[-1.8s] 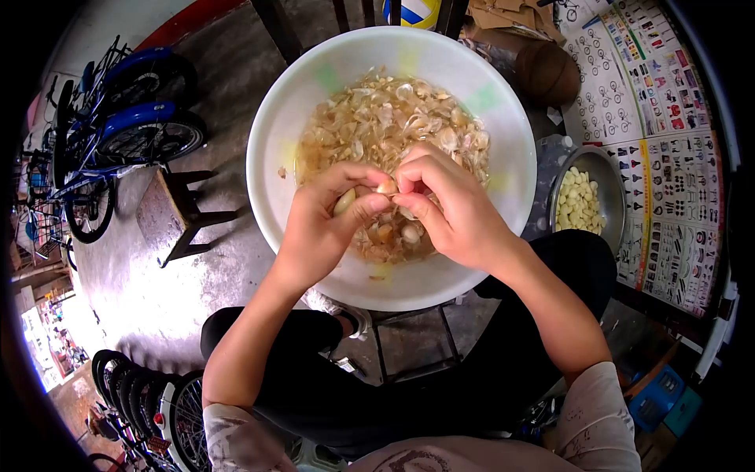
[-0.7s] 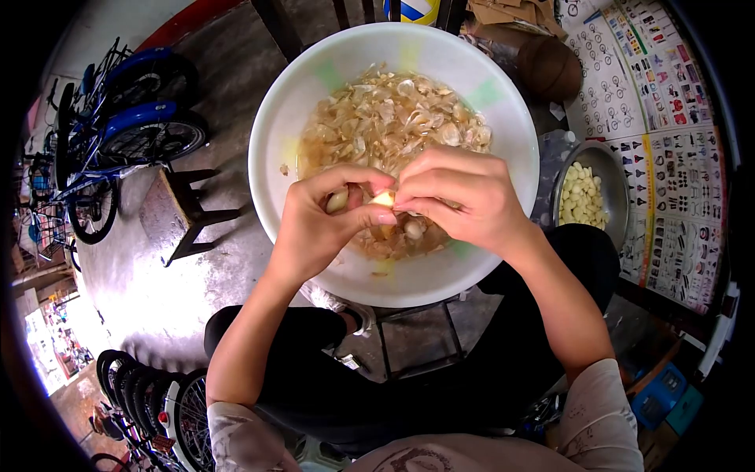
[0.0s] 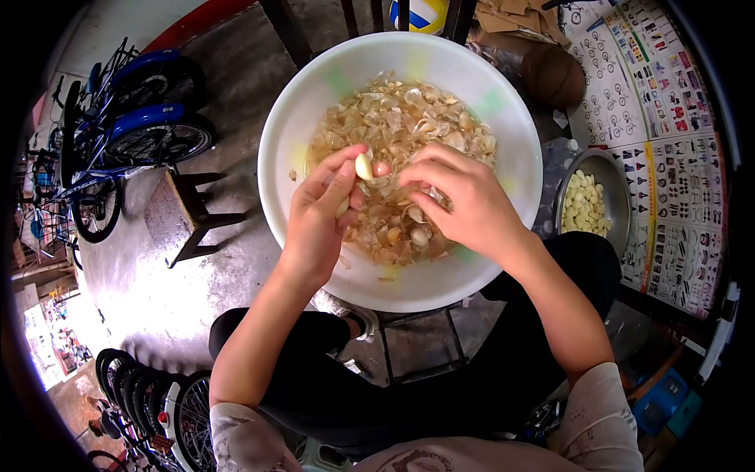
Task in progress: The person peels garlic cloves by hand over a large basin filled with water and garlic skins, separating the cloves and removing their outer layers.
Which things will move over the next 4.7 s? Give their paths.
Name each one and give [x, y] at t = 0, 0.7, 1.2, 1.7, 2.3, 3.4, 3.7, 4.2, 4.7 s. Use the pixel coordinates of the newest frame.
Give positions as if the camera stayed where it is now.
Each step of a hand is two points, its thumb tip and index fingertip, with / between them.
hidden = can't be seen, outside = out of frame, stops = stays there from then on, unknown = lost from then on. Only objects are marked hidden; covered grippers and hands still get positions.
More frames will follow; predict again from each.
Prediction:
garlic clove: [363, 166] [409, 170] [416, 188] hidden hidden hidden hidden hidden hidden
peeled garlic clove: [343, 206] [386, 211] [398, 197] hidden hidden hidden hidden hidden hidden
handful of garlic cloves and skins: hidden hidden hidden hidden hidden [399, 132] [363, 113] [357, 116] [358, 109]
left hand: [347, 164]/[362, 150] [381, 192]/[399, 162] [371, 182]/[387, 152] [345, 216]/[348, 207] [362, 208]/[362, 143] [400, 148]/[389, 116] [381, 111]/[381, 104] [369, 94]/[371, 92] [346, 84]/[359, 77]
right hand: [408, 199]/[413, 188] [414, 170]/[396, 164] [419, 173]/[407, 189] [407, 207]/[399, 193] [460, 138]/[458, 120] [414, 130]/[400, 119] [431, 116]/[424, 108] [422, 124]/[413, 127] [424, 131]/[426, 130]

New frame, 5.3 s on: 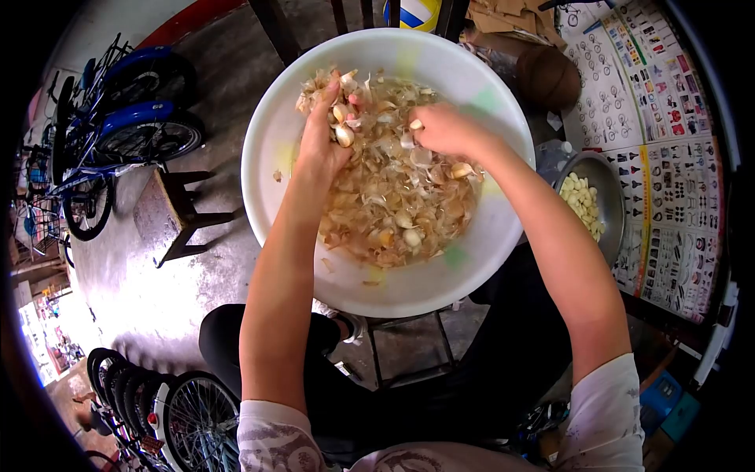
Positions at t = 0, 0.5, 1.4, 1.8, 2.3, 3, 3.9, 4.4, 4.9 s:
handful of garlic cloves and skins: [336, 106] [333, 107] [322, 100] [338, 116] [326, 130] [330, 133] [325, 121] [334, 123] [347, 141]
small peeled garlic clove: [416, 124] [419, 114] [433, 120] hidden hidden hidden [545, 156] hidden hidden
left hand: [333, 80]/[340, 71] [330, 81]/[338, 77] [328, 78]/[332, 78] [357, 130]/[354, 121] [345, 148]/[342, 133] [357, 144]/[357, 130] [354, 134]/[352, 121] [357, 143]/[360, 123] [372, 164]/[370, 136]
right hand: [418, 129]/[417, 125] [406, 122]/[400, 118] [406, 113]/[410, 121] [412, 149]/[426, 156] [398, 131]/[405, 137] [458, 168]/[451, 162] [525, 132]/[533, 155] [552, 148]/[544, 130] [375, 134]/[373, 124]

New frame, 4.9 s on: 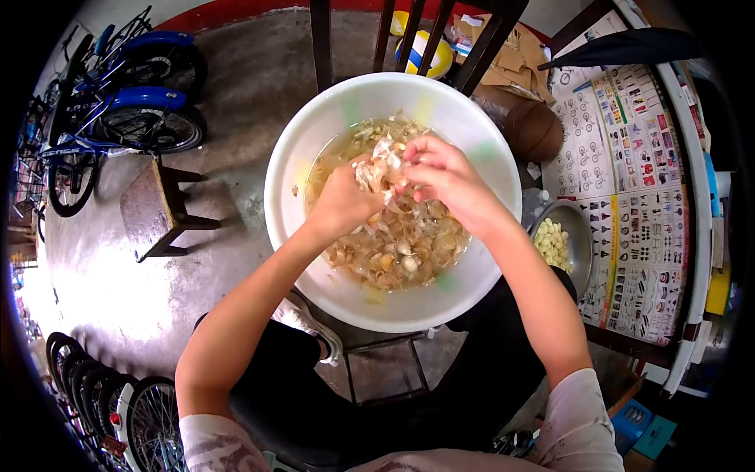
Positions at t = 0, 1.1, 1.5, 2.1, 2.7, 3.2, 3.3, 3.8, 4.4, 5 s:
handful of garlic cloves and skins: [377, 170] [356, 175] [353, 173] [351, 168] [358, 169] [357, 171] [357, 171] [365, 177] [369, 169] hidden
left hand: [396, 193]/[394, 169] [349, 192]/[353, 156] [377, 189]/[365, 166] [380, 185]/[369, 170] [384, 184]/[374, 170] [384, 185]/[373, 168] [384, 186]/[373, 168] [388, 194]/[379, 163] [390, 193]/[392, 161] [345, 208]/[362, 168]
right hand: [407, 169]/[404, 160] [419, 184]/[406, 169] [411, 177]/[404, 183] [413, 167]/[406, 170] [421, 173]/[404, 148] [419, 181]/[409, 163] [417, 179]/[410, 165] [423, 178]/[425, 177] [415, 158]/[408, 166] [403, 190]/[424, 197]

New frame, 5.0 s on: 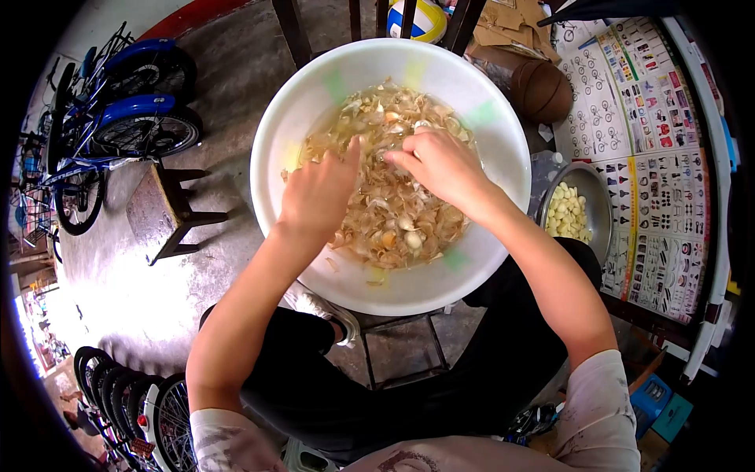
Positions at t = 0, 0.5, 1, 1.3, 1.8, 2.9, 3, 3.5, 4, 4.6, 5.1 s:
handful of garlic cloves and skins: hidden hidden [333, 160] [335, 158] [334, 163] [330, 159] [329, 158] [329, 161] [330, 160] [343, 168] [347, 178]
garlic clove: hidden hidden [390, 150] [387, 141] [375, 156] [375, 151] [375, 150] [361, 146] [354, 147] [379, 165] [384, 178]
left hand: [336, 188]/[349, 144] [327, 194]/[333, 167] [367, 169]/[360, 157] [370, 163]/[365, 151] [369, 170]/[363, 151] [364, 147]/[364, 144] [365, 146]/[365, 143] [373, 160]/[360, 151] [366, 164]/[354, 156] [371, 161]/[367, 149] [379, 171]/[380, 163]
right hand: [395, 162]/[420, 168] [415, 178]/[418, 178] [389, 166]/[380, 147] [384, 150]/[381, 142] [387, 145]/[376, 139] [398, 149]/[385, 136] [400, 150]/[386, 135] [398, 160]/[384, 149] [395, 159]/[384, 153] [403, 167]/[405, 166] [405, 178]/[414, 179]

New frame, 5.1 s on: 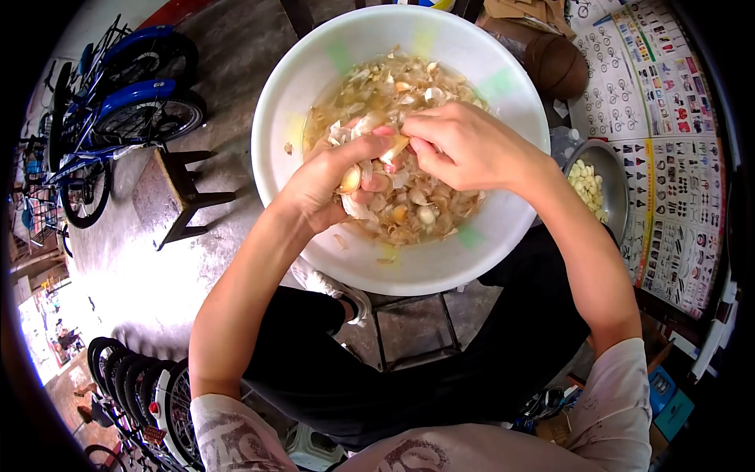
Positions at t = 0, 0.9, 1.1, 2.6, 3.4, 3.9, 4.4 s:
handful of garlic cloves and skins: [353, 149] [342, 160] [345, 159] [340, 148] [329, 121] [321, 117] [328, 118]
garlic clove: [394, 147] [382, 168] [383, 168] [363, 124] hidden hidden hidden
orange-skinned garlic clove: [350, 179] [321, 190] [324, 189] [317, 167] [330, 146] [317, 137] [330, 139]
left hand: [387, 140]/[389, 132] [372, 163]/[378, 156] [376, 162]/[382, 154] [350, 119]/[359, 112] [330, 95]/[330, 97] [314, 89]/[316, 93] [328, 94]/[328, 99]
right hand: [416, 148]/[426, 149] [412, 168]/[418, 170] [409, 169]/[421, 169] [448, 85]/[454, 112] [344, 170]/[373, 179] [382, 163]/[393, 186] [341, 177]/[350, 162]

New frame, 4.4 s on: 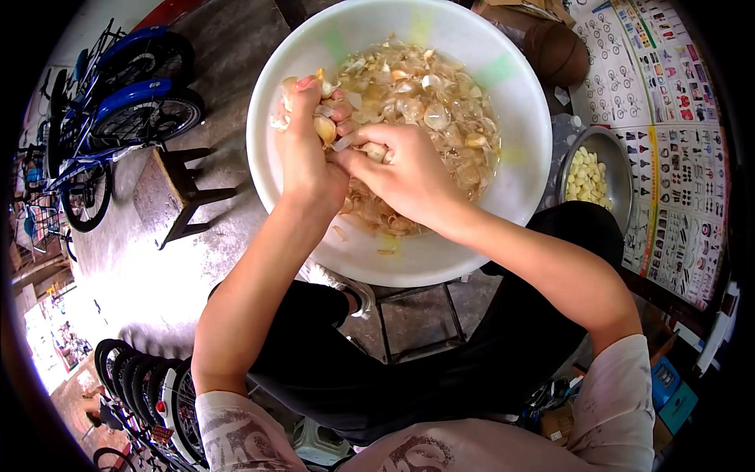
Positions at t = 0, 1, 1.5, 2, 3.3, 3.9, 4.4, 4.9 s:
handful of garlic cloves and skins: [321, 109] [318, 105] [314, 103] [311, 104] [335, 116] [343, 114] [346, 117] [345, 124]
orange-skinned garlic clove: [324, 130] [325, 121] [339, 130] [358, 127] [380, 133] [394, 134] [393, 140] [395, 140]
left hand: [320, 84]/[320, 90] [318, 77]/[321, 85] [314, 82]/[312, 85] [335, 85]/[327, 82] [378, 104]/[357, 93] [390, 111]/[372, 101] [394, 117]/[375, 106] [385, 123]/[370, 113]
right hand: [336, 167]/[346, 152] [343, 161]/[348, 133] [360, 156]/[366, 151] [378, 124]/[377, 135] [396, 120]/[408, 125] [411, 142]/[425, 146] [399, 143]/[415, 161] [410, 114]/[411, 147]

